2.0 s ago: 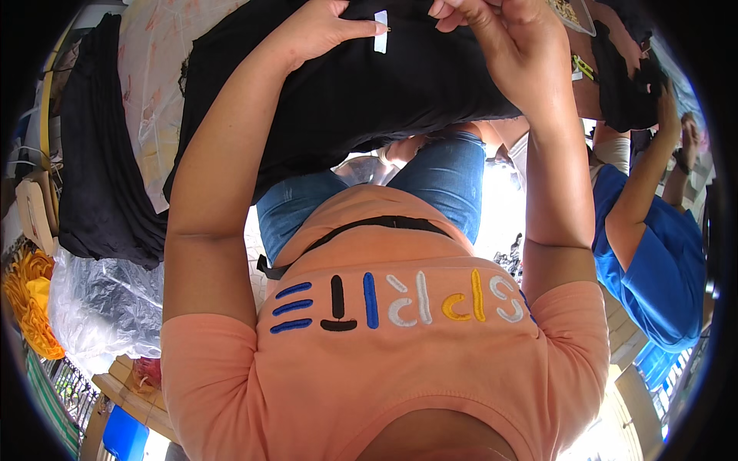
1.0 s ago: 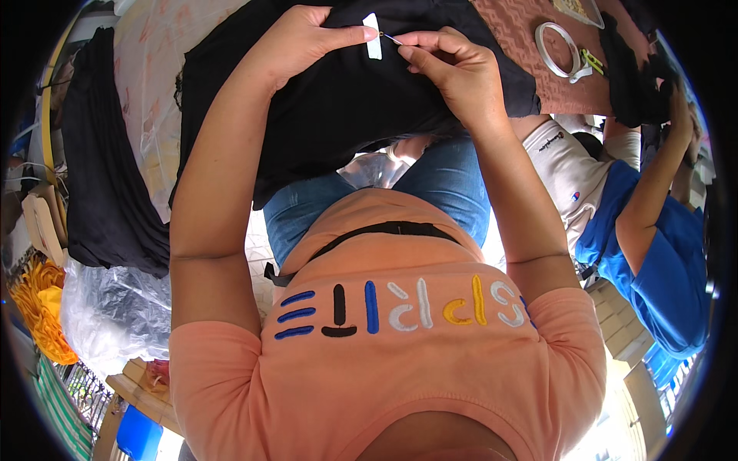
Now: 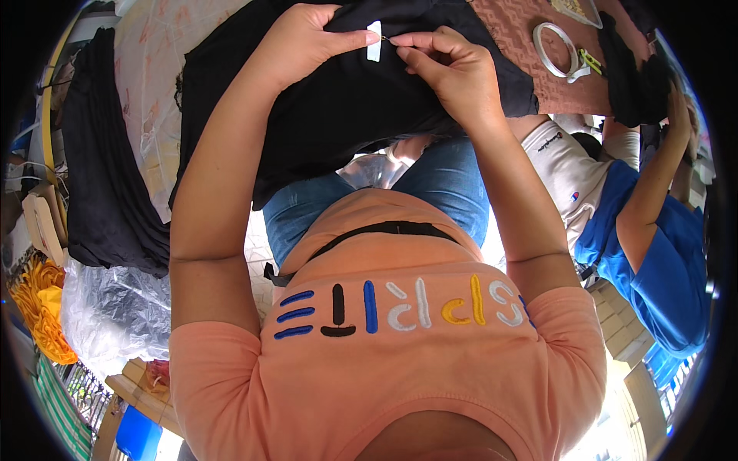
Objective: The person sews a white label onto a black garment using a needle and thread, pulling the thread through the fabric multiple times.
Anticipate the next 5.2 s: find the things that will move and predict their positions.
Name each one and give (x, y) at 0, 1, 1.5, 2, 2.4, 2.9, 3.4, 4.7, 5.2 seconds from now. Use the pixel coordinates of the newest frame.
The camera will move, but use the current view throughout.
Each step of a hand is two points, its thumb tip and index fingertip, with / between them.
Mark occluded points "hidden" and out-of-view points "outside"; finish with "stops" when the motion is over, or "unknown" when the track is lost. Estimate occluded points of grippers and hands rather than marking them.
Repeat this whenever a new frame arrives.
small white label: (374, 41) (378, 44) (383, 42) (380, 46) (380, 47) (380, 45) (380, 45) (396, 59) (394, 49)
left hand: (376, 35)/(378, 26) (381, 27)/(371, 11) (383, 31)/(366, 17) (381, 35)/(368, 15) (383, 34)/(372, 15) (383, 35)/(372, 15) (377, 34)/(371, 11) (400, 53)/(391, 46) (376, 35)/outside
right hand: (402, 55)/(397, 40) (395, 12)/(392, 19) (397, 19)/(396, 27) (394, 21)/(388, 32) (402, 27)/(388, 35) (409, 27)/(404, 36) (411, 29)/(401, 34) outside (412, 41)/(406, 20)

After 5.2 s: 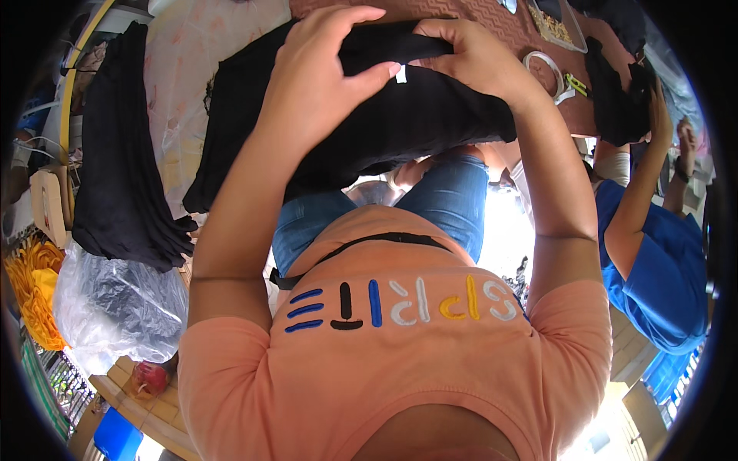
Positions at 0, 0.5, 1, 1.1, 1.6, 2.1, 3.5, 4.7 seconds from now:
black garment: (363, 115) (365, 65) (368, 84) (374, 87) (385, 91) (375, 102) (386, 92) (396, 90)
sewing needle with thread: hidden hidden (458, 95) hidden hidden hidden (462, 62) (437, 71)
right hand: (415, 67)/(411, 49) outside (457, 64)/(447, 48) (455, 61)/(447, 41) (520, 65)/(524, 54) (548, 67)/(555, 65) (465, 85)/(458, 64) (444, 91)/(437, 73)

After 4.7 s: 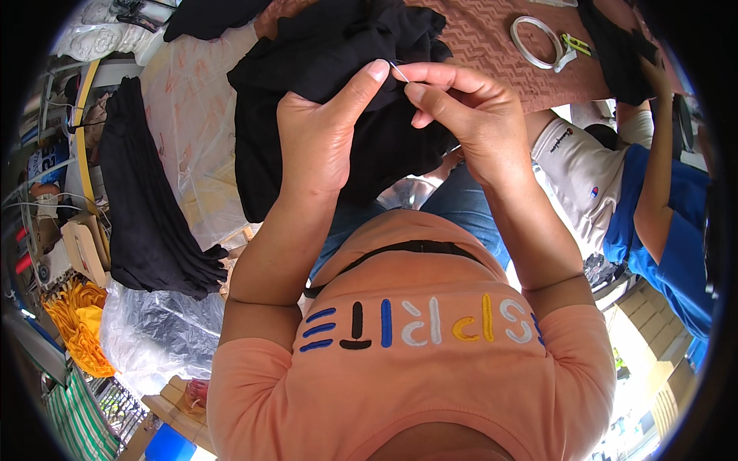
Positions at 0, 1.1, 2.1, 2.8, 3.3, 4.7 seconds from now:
black garment: (357, 106) (362, 106) (356, 120) (355, 115) (352, 120) (338, 111)
sewing needle with thread: (400, 73) (397, 67) (412, 74) (393, 51) (402, 53) hidden
left hand: (379, 70)/(374, 54) (387, 74)/(386, 62) (402, 65)/(388, 49) (376, 44)/(372, 51) (386, 43)/(386, 38) (419, 70)/(414, 60)
right hand: (411, 92)/(400, 74) (413, 87)/(404, 78) (431, 32)/(418, 19) (452, 69)/(446, 50) (436, 104)/(435, 60) outside

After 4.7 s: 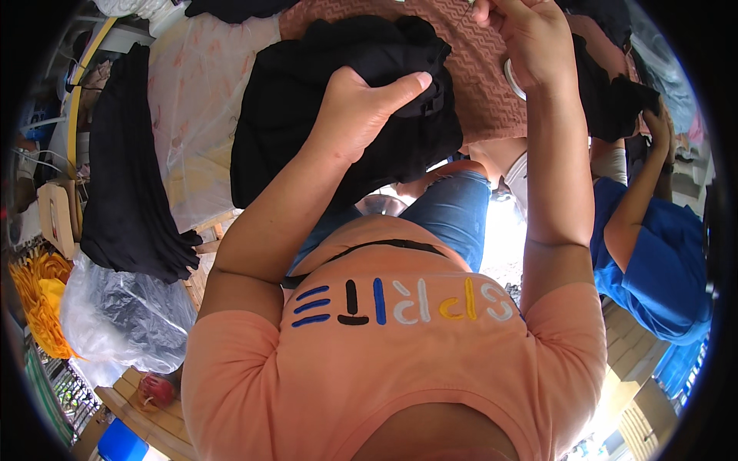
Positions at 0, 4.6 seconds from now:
black garment: (352, 106) outside

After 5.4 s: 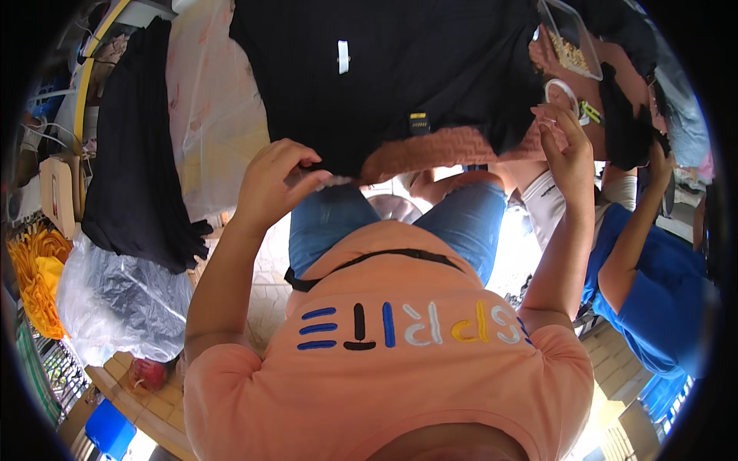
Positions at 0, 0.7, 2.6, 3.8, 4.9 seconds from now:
black garment: (392, 69) (382, 35) (376, 70) (396, 82) (422, 72)
left hand: (317, 172)/(310, 161) (282, 135)/(279, 133) (279, 135)/(278, 133) (342, 98)/(338, 90) (332, 60)/(335, 52)
right hand: (547, 128)/(540, 112) outside outside (366, 115)/(373, 94) (337, 71)/(332, 66)

